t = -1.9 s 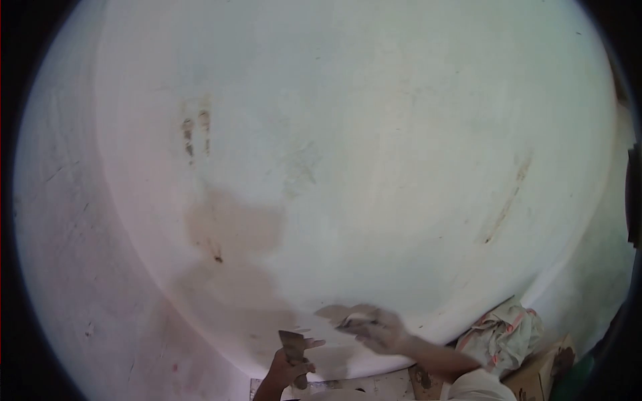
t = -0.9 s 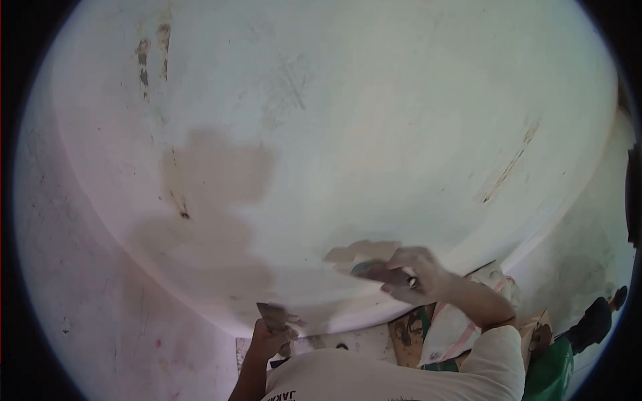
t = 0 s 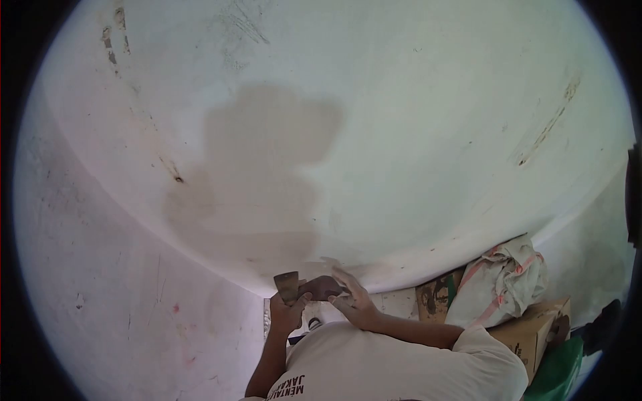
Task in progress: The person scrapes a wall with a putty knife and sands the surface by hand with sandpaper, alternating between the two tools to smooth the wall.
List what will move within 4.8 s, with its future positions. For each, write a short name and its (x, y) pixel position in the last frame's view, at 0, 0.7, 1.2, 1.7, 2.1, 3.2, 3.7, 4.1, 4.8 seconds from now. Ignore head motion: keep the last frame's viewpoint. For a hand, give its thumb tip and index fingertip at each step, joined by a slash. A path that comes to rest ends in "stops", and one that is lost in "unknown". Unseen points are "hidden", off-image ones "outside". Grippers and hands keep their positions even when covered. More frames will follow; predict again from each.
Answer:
putty knife with gray-green handle: (291, 296) (340, 302) (376, 320) (428, 295) (501, 245) (523, 231) (524, 226) (518, 234) (507, 251)
folded brown sandpaper: (321, 289) (368, 282) (355, 305) (328, 311) (367, 276) (472, 131) (465, 139) (386, 259) (329, 318)
left hand: (310, 297)/(302, 285) (358, 291)/(340, 281) (357, 318)/(316, 311) (338, 326)/(319, 316) (372, 287)/(361, 282) (478, 151)/(481, 111) (469, 156)/(473, 123) (398, 266)/(388, 254) (341, 324)/(335, 318)
right hand: (334, 297)/(334, 273) (369, 316)/(365, 306) (400, 320)/(393, 312) (453, 283)/(445, 276) (514, 241)/(506, 229) (535, 227)/(526, 214) (530, 221)/(517, 210) (529, 224)/(519, 211) (506, 270)/(513, 259)

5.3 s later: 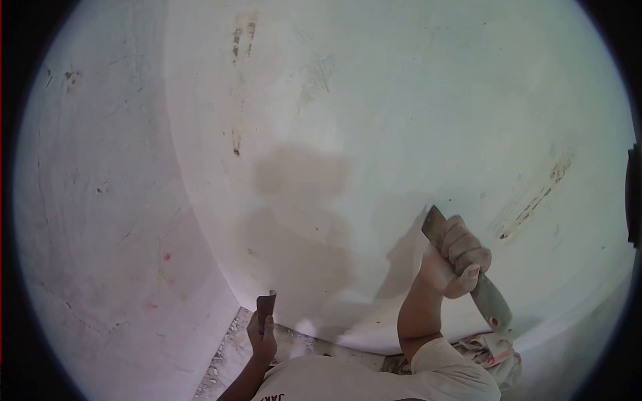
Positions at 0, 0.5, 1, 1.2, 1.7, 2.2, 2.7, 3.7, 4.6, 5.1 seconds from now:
putty knife with gray-green handle: (461, 261) (447, 245) (443, 235) (444, 239) (444, 240) (454, 230) (454, 242) (456, 231) (450, 237) (450, 243)
folded brown sandpaper: (266, 309) (251, 294) (256, 285) (258, 283) (260, 280) (264, 282) (263, 284) (259, 280) (248, 286) (250, 289)
left hand: (269, 317)/(271, 315) (253, 302)/(255, 299) (256, 292)/(259, 291) (257, 291)/(259, 292) (260, 288)/(262, 286) (264, 289)/(268, 289) (262, 291)/(265, 288) (259, 287)/(262, 289) (248, 292)/(251, 295) (248, 296)/(251, 297)
right hand: (475, 267)/(460, 267) (469, 259)/(449, 255) (469, 259)/(447, 247) (473, 265)/(449, 252) (475, 267)/(448, 255) (487, 261)/(457, 248) (485, 282)/(458, 254) (490, 276)/(459, 247) (482, 278)/(453, 246) (483, 288)/(454, 253)

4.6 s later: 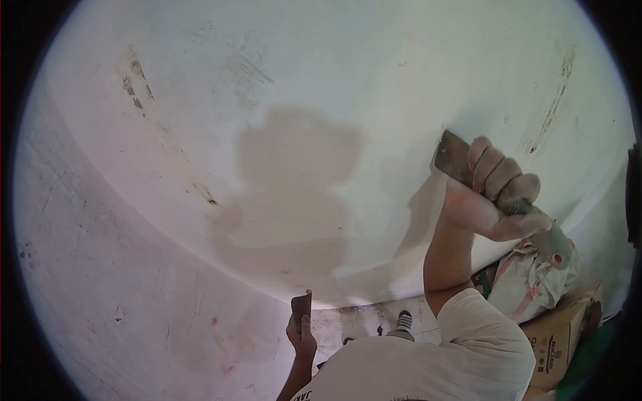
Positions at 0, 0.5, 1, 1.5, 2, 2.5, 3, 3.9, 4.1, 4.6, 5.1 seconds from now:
putty knife with gray-green handle: (499, 192) (497, 194) (503, 192) (496, 200) (505, 194) (498, 196) (506, 179) (519, 190) (522, 198) (541, 191) (538, 197)
folded brown sandpaper: (301, 309) (304, 311) (302, 318) (299, 313) (294, 310) (296, 305) (298, 308) (339, 305) (316, 300) (428, 153) (440, 159)
left hand: (304, 315)/(308, 315) (306, 319)/(310, 317) (305, 323)/(310, 321) (302, 320)/(305, 317) (297, 316)/(302, 315) (300, 311)/(304, 311) (302, 314)/(305, 311) (346, 313)/(346, 308) (333, 301)/(321, 288) (446, 157)/(417, 131) (448, 177)/(431, 146)
right hand: (549, 231)/(506, 201) (547, 233)/(506, 205) (547, 228)/(506, 196) (538, 242)/(499, 206) (546, 234)/(504, 200) (546, 235)/(504, 203) (553, 211)/(509, 192) (550, 214)/(511, 192) (547, 212)/(514, 206) (562, 196)/(536, 198) (557, 205)/(532, 204)

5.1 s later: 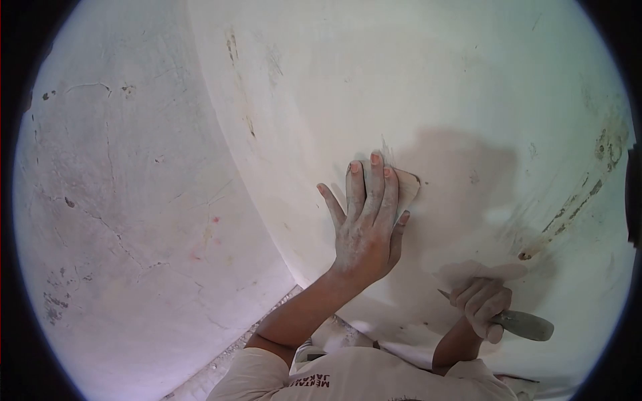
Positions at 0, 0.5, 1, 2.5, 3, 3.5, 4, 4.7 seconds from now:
putty knife with gray-green handle: (492, 315) (491, 320) (455, 291) (393, 225) (380, 206) (394, 215) (373, 188) (383, 207)
folded brown sandpaper: (393, 188) (372, 152) (330, 209) (326, 226) stops
left hand: (400, 213)/(384, 168) (380, 171)/(359, 125) (344, 224)/(332, 199) (329, 245)/(337, 234) (330, 248)/(338, 239) (327, 249)/(337, 237) stops
right hand: (500, 341)/(484, 320) (495, 341)/(479, 326) (465, 333)/(451, 297) (401, 267)/(385, 245) (375, 221)/(371, 230) (398, 233)/(386, 240) (367, 196)/(357, 208) (377, 240)/(374, 227)

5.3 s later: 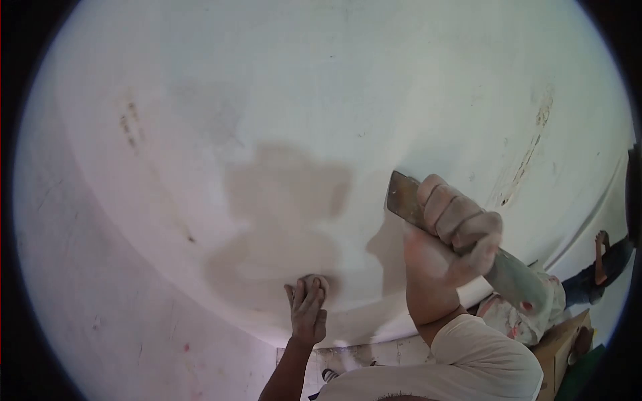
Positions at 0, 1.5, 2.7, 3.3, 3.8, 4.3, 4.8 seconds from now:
putty knife with gray-green handle: (463, 238) outside hidden hidden hidden outside hidden
folded brown sandpaper: (315, 288) outside outside (128, 302) (84, 317) (102, 325) (86, 368)
left hand: (323, 308)/(321, 289) outside unknown
right hand: (500, 242)/(461, 245) outside outside (123, 319)/(123, 298) (82, 330)/(69, 301) (106, 340)/(96, 318) (98, 384)/(85, 367)

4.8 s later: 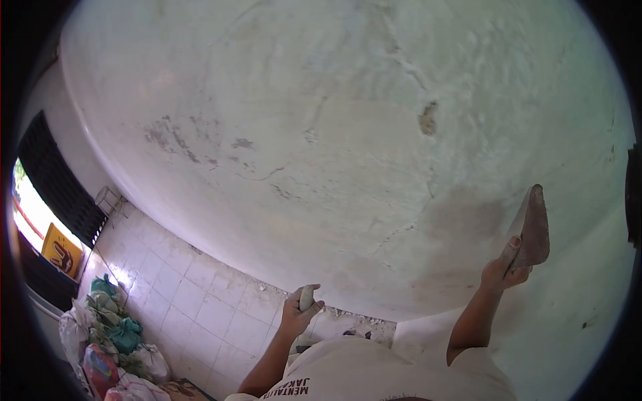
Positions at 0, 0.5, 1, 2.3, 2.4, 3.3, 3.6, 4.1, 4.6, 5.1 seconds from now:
putty knife with gray-green handle: (305, 303) (253, 287) (241, 271) (222, 261) (222, 263) (211, 267) (213, 268) (228, 263) (220, 267) (222, 272)
folded brown sandpaper: (533, 229) (476, 86) outside hidden hidden hidden hidden hidden (264, 190) (293, 286)
left hand: (322, 303)/(317, 287) (267, 289)/(264, 277) (253, 274)/(252, 264) (231, 263)/(230, 255) (232, 264)/(231, 255) (220, 267)/(220, 258) (222, 267)/(222, 257) (237, 266)/(238, 258) (231, 267)/(226, 269) (235, 269)/(230, 271)
right hand: (517, 239)/(529, 224) (471, 103)/(481, 66) outside unknown

